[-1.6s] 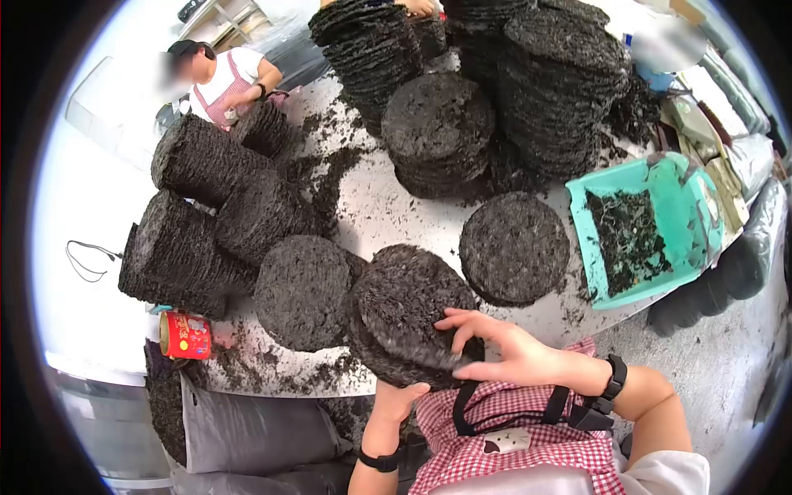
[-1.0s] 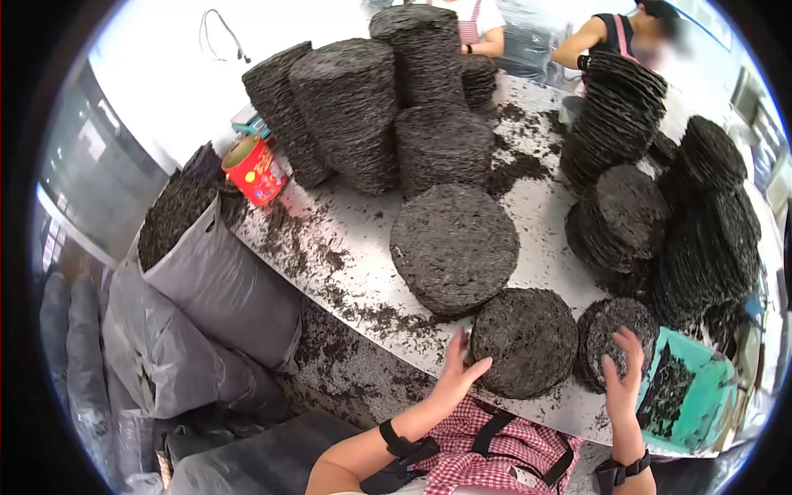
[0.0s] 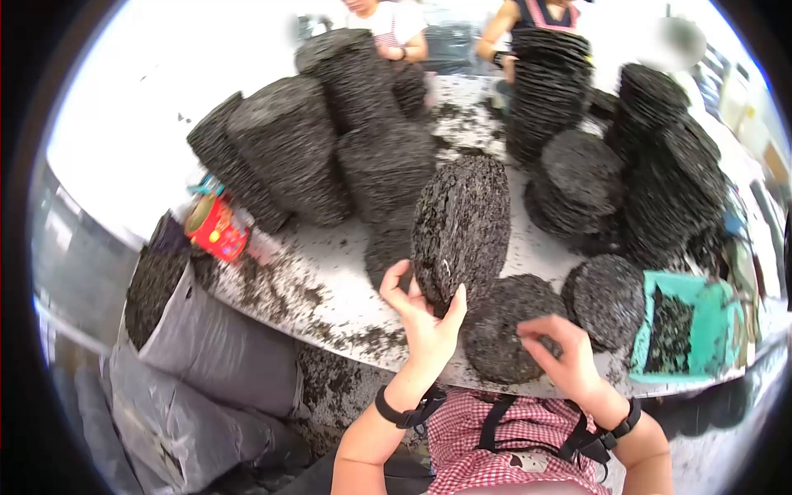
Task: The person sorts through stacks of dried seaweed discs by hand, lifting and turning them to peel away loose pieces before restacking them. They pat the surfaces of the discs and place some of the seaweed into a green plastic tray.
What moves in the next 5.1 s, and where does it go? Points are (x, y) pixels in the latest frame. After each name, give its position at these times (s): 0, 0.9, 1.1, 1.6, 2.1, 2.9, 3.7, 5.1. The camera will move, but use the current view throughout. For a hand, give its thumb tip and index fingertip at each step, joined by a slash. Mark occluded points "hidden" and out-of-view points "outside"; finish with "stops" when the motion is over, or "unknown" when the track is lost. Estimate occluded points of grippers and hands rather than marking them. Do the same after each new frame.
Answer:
thin batch of dried seaweed discs: (460, 235) (569, 263) (560, 277) (515, 297) (541, 323) (553, 320) (558, 318) (560, 296)
left hand: (461, 291)/(406, 260) (559, 303)/(522, 261) (538, 311)/(513, 270) (485, 343)/(482, 319) (530, 393)/(517, 350) (548, 397)/(537, 358) (553, 390)/(541, 348) (530, 349)/(516, 318)
right hand: (528, 344)/(527, 328) (626, 312)/(623, 314) (689, 324)/(687, 317) (672, 320)/(670, 315) (554, 395)/(563, 360) (581, 397)/(598, 334) (567, 391)/(584, 348) (567, 378)/(583, 322)

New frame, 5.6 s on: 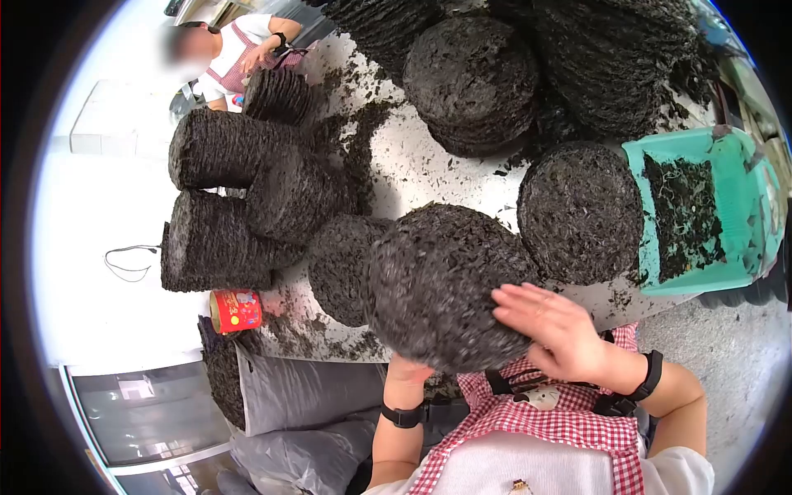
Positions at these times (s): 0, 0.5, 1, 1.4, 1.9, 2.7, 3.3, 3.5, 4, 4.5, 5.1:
short stack of dried seaweed discs: (481, 303) (481, 303) (481, 303) (481, 303) (481, 303) (481, 303) (481, 303) (470, 294) (482, 293) (455, 309) (464, 309)
pile of dried seaweed discs: (579, 213) (579, 213) (579, 213) (579, 213) (579, 213) (585, 182) (451, 50) stops
thin batch of dried seaweed discs: (452, 288) (457, 287) (472, 288) (451, 289) (478, 202) hidden hidden hidden hidden hidden hidden
left hand: (420, 337)/(423, 292) (452, 359)/(445, 314) (490, 368)/(479, 320) (480, 352)/(472, 315) (478, 290)/(473, 261) (442, 243)/(456, 209) (428, 355)/(404, 337) (432, 330)/(431, 316) (499, 360)/(491, 316) (473, 375)/(461, 339) (489, 378)/(476, 335)
right hand: (532, 344)/(501, 309) (554, 347)/(561, 275) (516, 345)/(507, 316) (527, 334)/(517, 274) (658, 247)/(666, 220) (661, 215)/(634, 197) (520, 74)/(522, 69) (499, 324)/(492, 296) (516, 363)/(509, 318) (575, 306)/(589, 265) (503, 383)/(496, 351)

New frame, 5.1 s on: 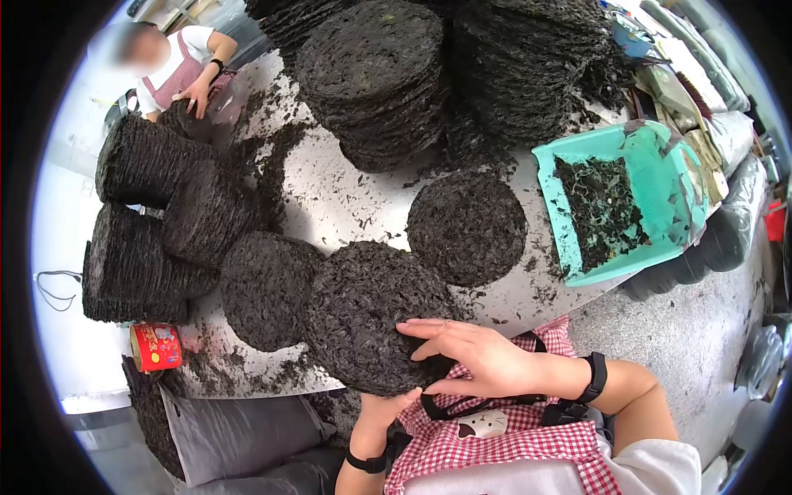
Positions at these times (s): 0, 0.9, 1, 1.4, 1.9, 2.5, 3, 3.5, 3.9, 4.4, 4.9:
short stack of dried seaweed discs: (380, 318) (361, 320) (366, 320) (358, 326) (353, 326) (365, 329) (362, 332) (374, 333) (454, 232) hidden hidden
small pile of dried seaweed discs: (467, 228) (467, 228) (467, 228) (467, 228) (467, 228) (467, 228) (467, 228) (467, 228) (467, 228) (467, 224) outside
left hand: (419, 389)/(397, 346) (384, 386)/(364, 349) (397, 389)/(374, 349) (394, 391)/(368, 351) (386, 385)/(360, 346) (402, 389)/(375, 354) (403, 396)/(374, 349) (396, 393)/(377, 356) (466, 314)/(434, 251) (395, 225)/(402, 219) (334, 334)/(310, 304)
right hand: (435, 388)/(421, 353) (505, 254)/(526, 213) (454, 347)/(447, 282) (506, 263)/(501, 248) (492, 294)/(490, 253) (520, 257)/(510, 246) (441, 353)/(423, 327) (491, 278)/(485, 240) (561, 238)/(568, 215) (520, 227)/(537, 209) outside

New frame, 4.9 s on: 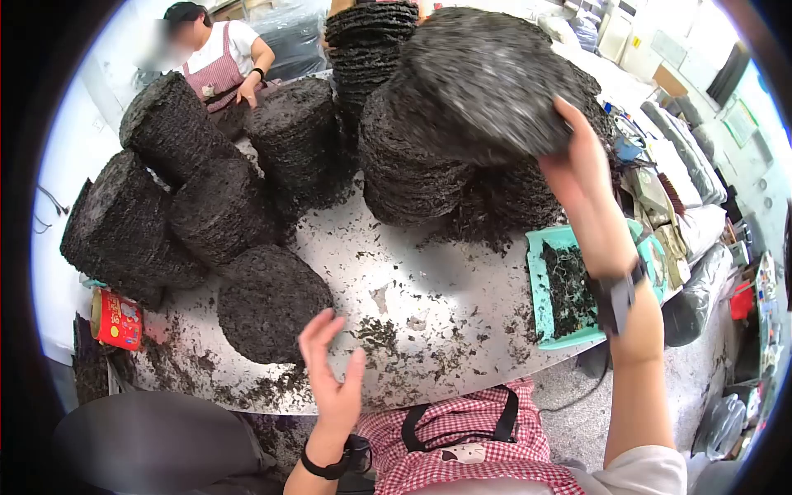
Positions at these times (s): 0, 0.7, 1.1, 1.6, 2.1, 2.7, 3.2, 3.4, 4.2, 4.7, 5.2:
thick stack of dried seaweed discs: (275, 303) (325, 293) (357, 292) (344, 330) (338, 338) (352, 335) (359, 335) (357, 341) (351, 341) (363, 349) (351, 342)
small pile of dried seaweed discs: (486, 87) (449, 99) stops
single dried seaweed disc: hidden hidden hidden hidden (467, 265) (452, 281) (452, 281) (452, 281) hidden hidden hidden
left hand: (359, 353)/(343, 322) (295, 329)/(303, 320) (334, 339)/(304, 318) (328, 396)/(313, 359) (307, 399)/(316, 367) (324, 399)/(321, 369) (333, 401)/(334, 367) (326, 403)/(323, 371) (319, 403)/(321, 374) (331, 411)/(329, 377) (324, 402)/(324, 369)
right hand: (560, 97)/(543, 94) (389, 365)/(370, 332) (391, 374)/(393, 312) (387, 400)/(384, 368) (508, 299)/(509, 278) (423, 323)/(438, 286) (408, 405)/(401, 375) (406, 408)/(406, 384) (421, 400)/(416, 360) (398, 415)/(399, 382) (460, 336)/(459, 309)

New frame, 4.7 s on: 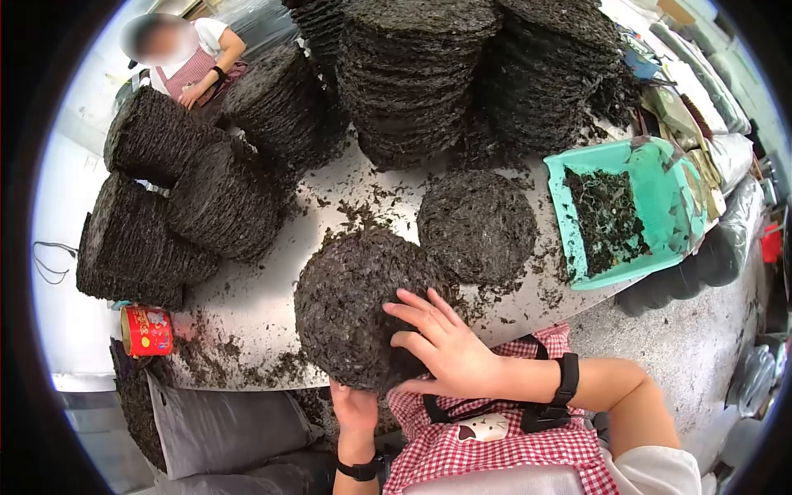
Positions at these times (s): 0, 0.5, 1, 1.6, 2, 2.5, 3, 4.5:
left hand: (342, 383)/(341, 345) (333, 374)/(334, 337) (343, 373)/(341, 337) (334, 378)/(337, 346) (360, 386)/(345, 342) (352, 387)/(338, 350) (391, 390)/(357, 353) (333, 380)/(338, 346)
right hand: (411, 383)/(406, 345) (468, 286)/(463, 253) (414, 372)/(401, 343) (517, 240)/(549, 207) (409, 384)/(401, 347) (521, 235)/(529, 208) (420, 385)/(407, 346) (527, 211)/(571, 170)

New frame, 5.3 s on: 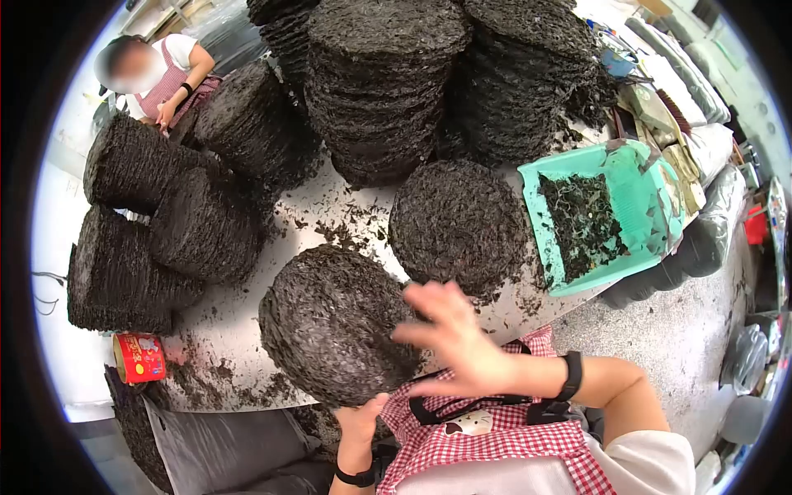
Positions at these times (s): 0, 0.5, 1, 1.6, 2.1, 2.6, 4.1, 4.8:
thick stack of dried seaweed discs: (339, 325) (323, 324) (352, 325) (329, 326) (347, 325) (333, 324) (335, 328) (317, 335)
left hand: (384, 394)/(350, 362) (357, 391)/(327, 358) (394, 396)/(365, 359) (343, 398)/(323, 360) (373, 406)/(347, 357) (341, 396)/(332, 362) (397, 390)/(363, 352) (391, 397)/(349, 366)
right hand: (418, 376)/(407, 329) (437, 313)/(425, 274) (404, 393)/(392, 360) (504, 256)/(529, 212) (405, 392)/(383, 359) (482, 285)/(496, 233) (388, 399)/(356, 338) (453, 348)/(458, 268)

